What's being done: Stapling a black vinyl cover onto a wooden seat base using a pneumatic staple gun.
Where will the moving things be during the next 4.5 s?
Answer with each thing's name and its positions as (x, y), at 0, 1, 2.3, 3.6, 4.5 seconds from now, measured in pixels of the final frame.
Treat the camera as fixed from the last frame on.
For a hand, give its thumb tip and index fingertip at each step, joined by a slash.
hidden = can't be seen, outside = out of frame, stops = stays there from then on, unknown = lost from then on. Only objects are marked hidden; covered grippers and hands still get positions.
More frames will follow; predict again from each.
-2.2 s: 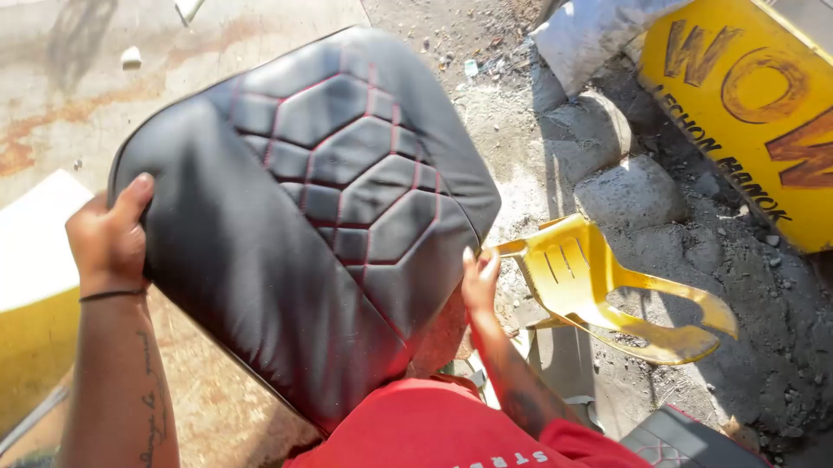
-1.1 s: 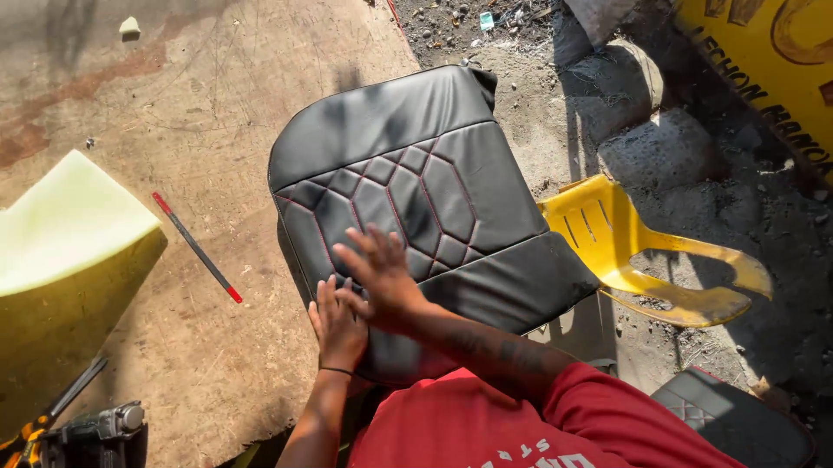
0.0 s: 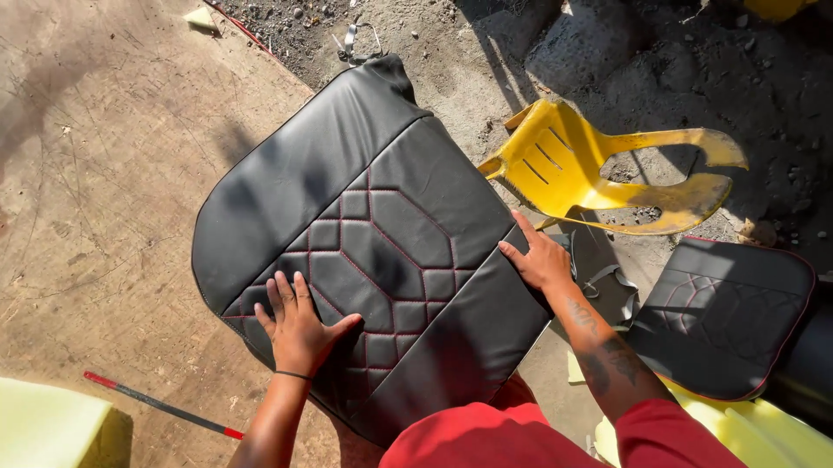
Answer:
wooden seat with black vinyl cover: (371, 260) (385, 239) (374, 233) (371, 215) (371, 211)
left hand: (359, 319)/(297, 276) (427, 120)/(401, 99) unknown
right hand: (498, 244)/(514, 212) (489, 183)/(489, 195) (449, 149)/(463, 171) (467, 144)/(465, 142) (461, 143)/(477, 158)

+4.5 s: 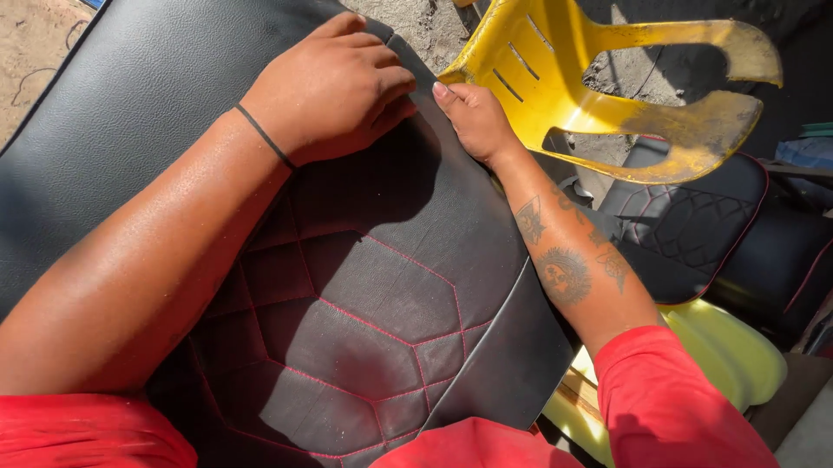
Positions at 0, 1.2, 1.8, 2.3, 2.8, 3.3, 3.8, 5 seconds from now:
wooden seat with black vinyl cover: (299, 241) (322, 223) (300, 305) (332, 392) hidden outside outside outside
left hand: (418, 109)/(389, 91) (402, 106)/(361, 121) outside outside outside outside outside outside
right hand: (432, 80)/(462, 107) (454, 157)/(406, 126) (424, 160)/(390, 128) (429, 205)/(400, 195) unknown

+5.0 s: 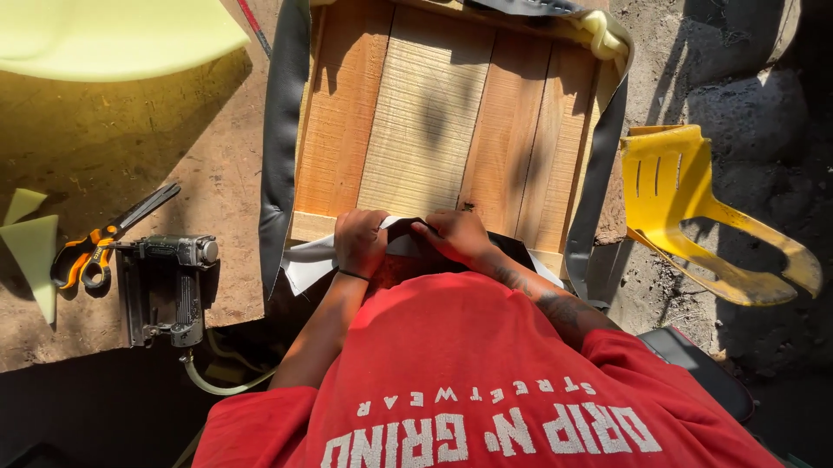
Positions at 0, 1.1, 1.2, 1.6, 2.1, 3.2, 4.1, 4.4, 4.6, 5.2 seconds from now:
wooden seat with black vinyl cover: (440, 137) (455, 137) (452, 140) (463, 136) (461, 137) (468, 146) (460, 202) (442, 203) (424, 232) (377, 275)
pneumatic staple gun: (167, 286) (276, 331) (339, 329) (398, 285) (438, 293) (242, 374) (199, 271) stops
left hand: (377, 223)/(388, 221) (288, 334)/(290, 351) (350, 337)/(353, 354) (406, 303)/(409, 315) (444, 308)/(449, 324) (274, 378)/(256, 372) (326, 331)/(316, 319) (382, 329)/(364, 317) (357, 327)/(333, 322) (346, 336)/(334, 327)
right hand: (416, 225)/(440, 233) (412, 220)/(431, 217) (413, 220)/(430, 218) (412, 218)/(425, 220) (409, 220)/(418, 220) (413, 239)/(414, 225) (404, 298)/(388, 288) (349, 339)/(332, 339) (358, 345)/(339, 346) (364, 348)/(360, 338)

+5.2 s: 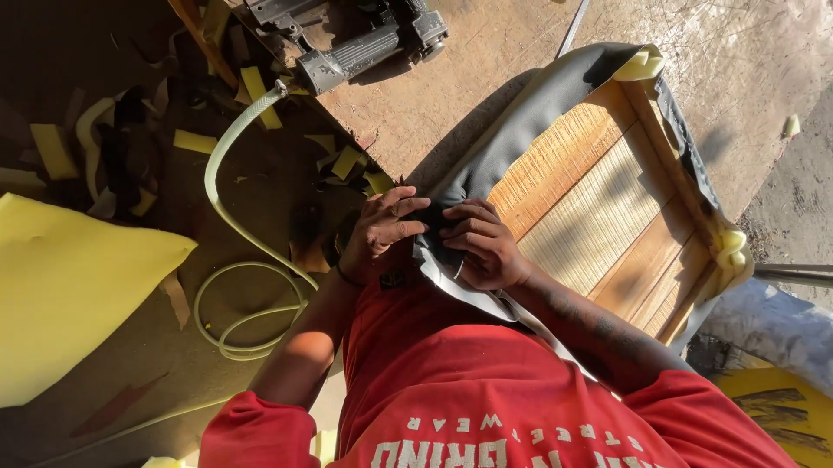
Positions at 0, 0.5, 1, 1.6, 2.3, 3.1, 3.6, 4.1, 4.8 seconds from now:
wooden seat with black vinyl cover: (586, 208) (603, 201) (610, 208) (623, 220) (627, 240) (615, 250) (626, 253) (609, 252) (594, 250)
pneumatic staple gun: (351, 32) (351, 32) (351, 32) (351, 32) (359, 16) (409, 217) (438, 209) (450, 227) (477, 261)
left hand: (428, 234)/(429, 214) (450, 192)/(448, 200) (456, 189)/(453, 192) (445, 189)/(419, 128) (371, 86)/(350, 5) (411, 252)/(393, 277) (434, 230)/(428, 252) (441, 254)/(433, 277) (462, 288)/(456, 307)
right hand: (451, 261)/(443, 250) (456, 271)/(481, 214) (469, 215)/(482, 229) (478, 198)/(490, 206) (488, 205)/(471, 171) (486, 200)/(475, 166) (505, 189)/(504, 161) (488, 177)/(496, 152) (467, 173)/(470, 150)

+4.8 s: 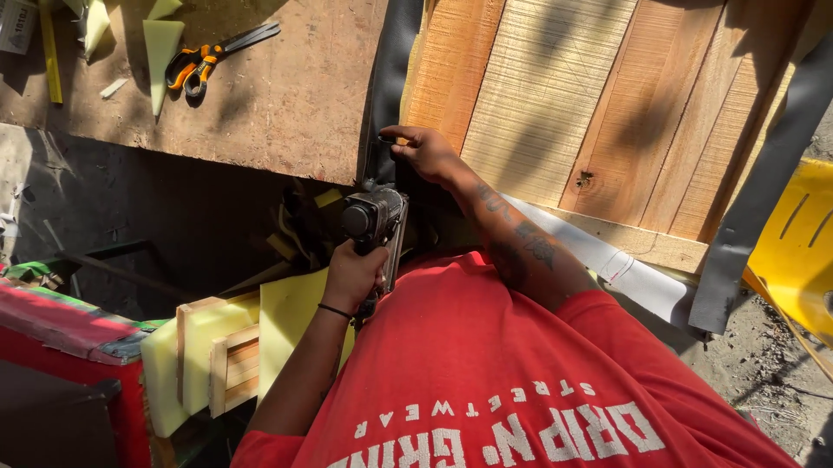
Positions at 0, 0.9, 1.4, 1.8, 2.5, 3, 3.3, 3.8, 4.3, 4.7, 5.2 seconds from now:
wooden seat with black vinyl cover: (599, 97) (588, 93) (590, 94) (587, 95) (588, 87) (561, 77) (530, 50) (523, 40) (529, 46) (539, 56) (546, 62)
pneumatic staple gun: (377, 234) (407, 250) (428, 244) (448, 250) (342, 289) (232, 209) (231, 85) (251, 103) stops
left hand: (384, 254)/(380, 271) (421, 271)/(411, 283) (442, 265)/(437, 279) (455, 272)/(453, 282) (362, 298)/(361, 309) (250, 213)/(251, 219) (247, 117)/(218, 100) (337, 119)/(329, 93) (581, 242)/(562, 225) (575, 268)/(547, 254) (574, 262)/(553, 255)
right hand: (393, 146)/(381, 130) (431, 158)/(443, 166) (429, 157)/(439, 165) (426, 159)/(440, 166) (427, 161)/(440, 167) (433, 157)/(444, 160) (406, 102)/(411, 112) (626, 308)/(622, 298) (572, 261)/(575, 253) (569, 265)/(581, 253) (567, 272)/(572, 262)

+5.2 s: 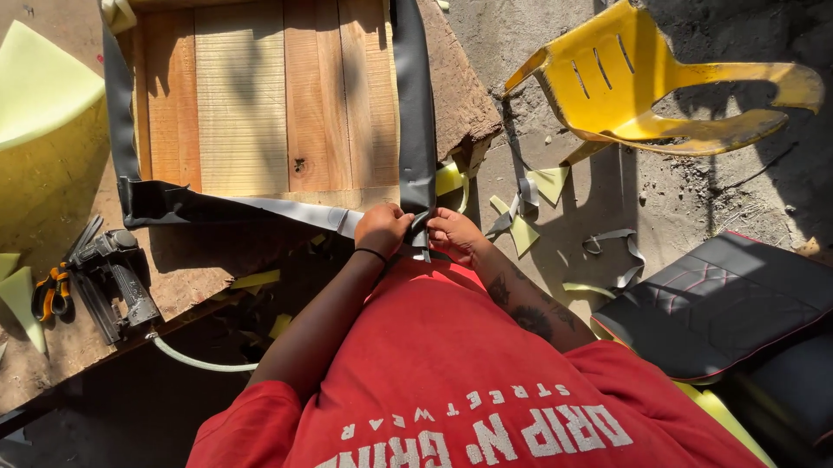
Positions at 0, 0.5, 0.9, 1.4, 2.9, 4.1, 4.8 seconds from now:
wooden seat with black vinyl cover: (273, 110) (274, 115) (307, 106) (273, 127) (261, 116) (267, 107) (265, 104)
left hand: (412, 215)/(401, 224) (417, 221)/(402, 226) (412, 220)/(404, 218) (410, 217)/(398, 223) (403, 215)/(396, 222) (384, 207)/(385, 206) (378, 213)/(378, 210)
right hand: (425, 227)/(425, 219) (422, 228)/(427, 218) (432, 223)/(436, 211) (423, 241)/(423, 228) (427, 238)/(417, 213) (431, 186)/(426, 183) (409, 215)/(406, 205)

